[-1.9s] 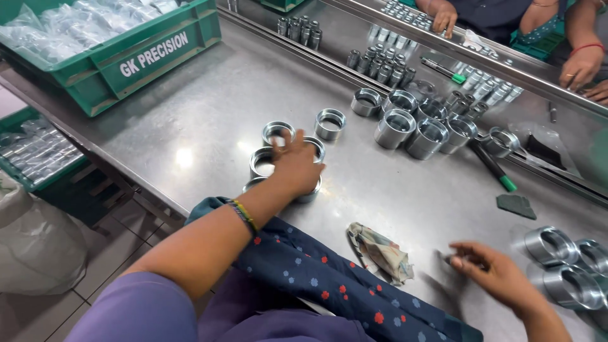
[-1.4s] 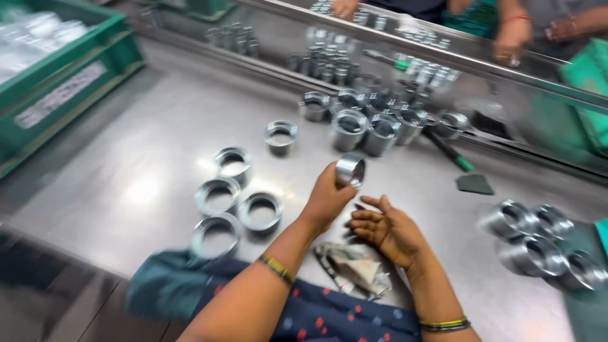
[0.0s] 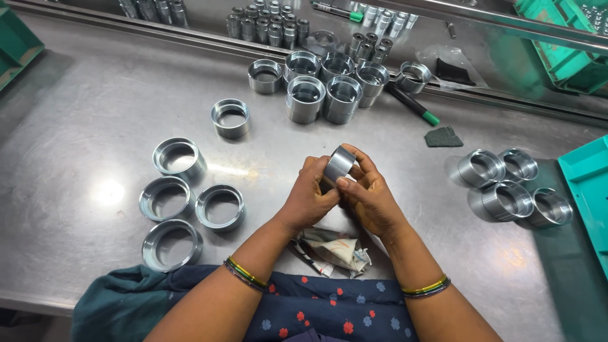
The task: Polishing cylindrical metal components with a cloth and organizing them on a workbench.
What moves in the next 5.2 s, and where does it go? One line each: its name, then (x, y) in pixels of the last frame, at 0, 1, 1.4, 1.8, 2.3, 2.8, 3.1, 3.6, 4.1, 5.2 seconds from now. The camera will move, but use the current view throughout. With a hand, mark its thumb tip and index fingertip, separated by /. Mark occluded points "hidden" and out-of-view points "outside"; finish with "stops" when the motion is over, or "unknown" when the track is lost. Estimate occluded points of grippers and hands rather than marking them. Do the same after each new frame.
steel ring: (339, 164) (341, 169) (332, 156) (329, 157) (358, 199) (364, 206) (365, 209) (366, 213) hidden (346, 198)
dark green abrasive pad: (443, 138) (443, 138) (434, 143) (400, 167) (397, 194) (378, 212) hidden hidden hidden hidden
left hand: (342, 191)/(340, 167) (335, 167)/(348, 170) (342, 179)/(342, 169) (345, 180)/(338, 166) (358, 214)/(364, 197) (366, 218)/(371, 201) (365, 226)/(377, 205) (361, 229)/(371, 207) (362, 218)/(369, 199) (360, 206)/(363, 184)
right hand: (340, 181)/(343, 149) (334, 199)/(343, 148) (417, 138)/(437, 128) (396, 173)/(407, 167) (397, 157)/(383, 170) (368, 162)/(344, 180) (354, 167)/(354, 173) (365, 162)/(341, 180) (361, 157)/(346, 164) (332, 153)/(326, 168)

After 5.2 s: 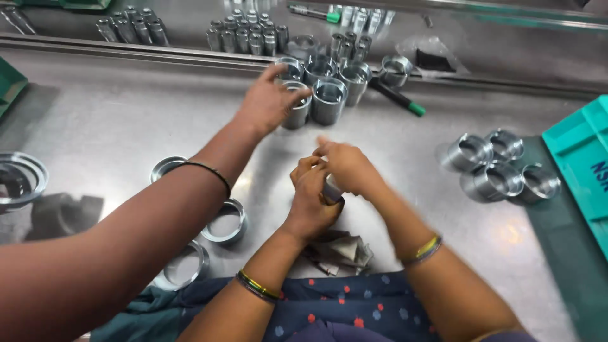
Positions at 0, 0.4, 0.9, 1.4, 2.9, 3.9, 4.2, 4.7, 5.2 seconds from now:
steel ring: (332, 188) (329, 186) (326, 184) (333, 174) (325, 163) (345, 168) (349, 168) (342, 168) (335, 173)
dark green abrasive pad: hidden hidden hidden (353, 178) (418, 136) stops
left hand: (345, 193)/(345, 172) (344, 190)/(345, 166) (341, 190)/(340, 165) (337, 189)/(334, 165) (334, 186)/(334, 160) (338, 200)/(348, 166) (342, 199)/(350, 162) (343, 189)/(346, 165) (312, 151)/(325, 163)
right hand: (312, 146)/(310, 161) (323, 156)/(323, 143) (305, 152)/(307, 153) (316, 137)/(314, 142) (343, 157)/(322, 161) (360, 150)/(336, 157) (363, 150)/(337, 158) (356, 152)/(342, 157) (344, 152)/(332, 159)

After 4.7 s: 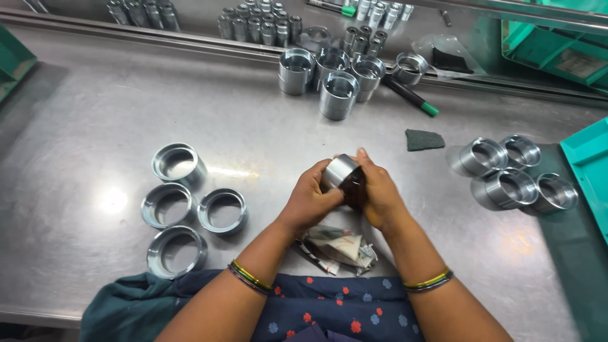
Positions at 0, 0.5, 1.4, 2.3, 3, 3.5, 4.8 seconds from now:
steel ring: (342, 173) (335, 177) (429, 172) (465, 194) stops
steel ring: (222, 211) (222, 211) (246, 232) (319, 160) (324, 164) (327, 172) (310, 176)
left hand: (343, 193)/(347, 169) (314, 153)/(326, 166) (278, 171)/(256, 175) (321, 181)/(317, 157) (323, 191)/(326, 165) (328, 195)/(334, 167) (265, 143)/(245, 136)
right hand: (359, 157)/(344, 160) (346, 156)/(334, 162) (414, 178)/(422, 179) (351, 146)/(316, 164) (318, 173)/(321, 142) (341, 152)/(324, 150) (320, 172)/(321, 183)

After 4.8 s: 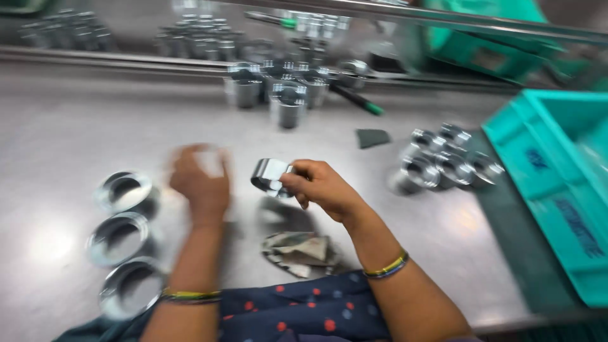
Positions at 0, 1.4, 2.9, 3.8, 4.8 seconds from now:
steel ring: (273, 178) (389, 140) stops
steel ring: (126, 194) (296, 174) (287, 180) (261, 183) (388, 167)
steel ring: (121, 239) (121, 239) (121, 239) (121, 239) (265, 171)
left hand: (223, 153)/(201, 148) (293, 205)/(298, 166) (259, 162)/(274, 176) (236, 169)/(263, 164) (279, 177)/(272, 179)
right hand: (283, 173)/(285, 184) (308, 151)/(286, 162) (300, 156)/(286, 174) (270, 200)/(268, 181) (302, 179)/(295, 179)

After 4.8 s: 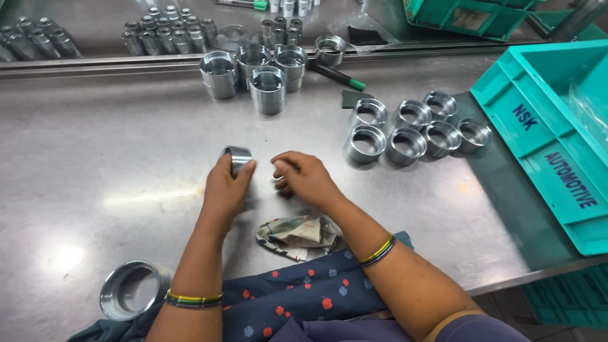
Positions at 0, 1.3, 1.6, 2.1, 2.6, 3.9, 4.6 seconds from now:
steel ring: (237, 160) (258, 146) (196, 121) (183, 85) stops
steel ring: (133, 292) (133, 292) (133, 292) (133, 292) (154, 232) (178, 75) (180, 69)
left hand: (255, 164)/(249, 167) (224, 180)/(204, 146) (214, 162)/(184, 134) (191, 152)/(167, 142) (186, 234)/(172, 234) (179, 85)/(179, 80) (187, 89)/(189, 76)
right hand: (278, 164)/(272, 164) (247, 168)/(249, 126) (190, 142)/(175, 113) (233, 187)/(228, 174) (270, 187)/(266, 176) (282, 165)/(275, 164) (279, 170)/(275, 169)

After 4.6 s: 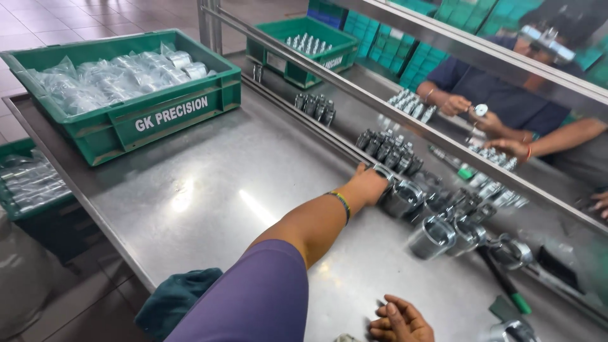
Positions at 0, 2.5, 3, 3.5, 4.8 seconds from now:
steel ring: hidden hidden hidden (190, 110) (367, 263)
small clear plastic bag: hidden hidden hidden (191, 110) (374, 267)
left hand: (374, 192)/(383, 185) (183, 114)/(183, 105) (185, 98)/(179, 96) (197, 115)/(176, 106) (361, 258)/(362, 233)
right hand: (391, 305)/(386, 299) (402, 295)/(402, 297) (405, 298)/(406, 300) (404, 298)/(406, 300) (402, 282)/(399, 279)

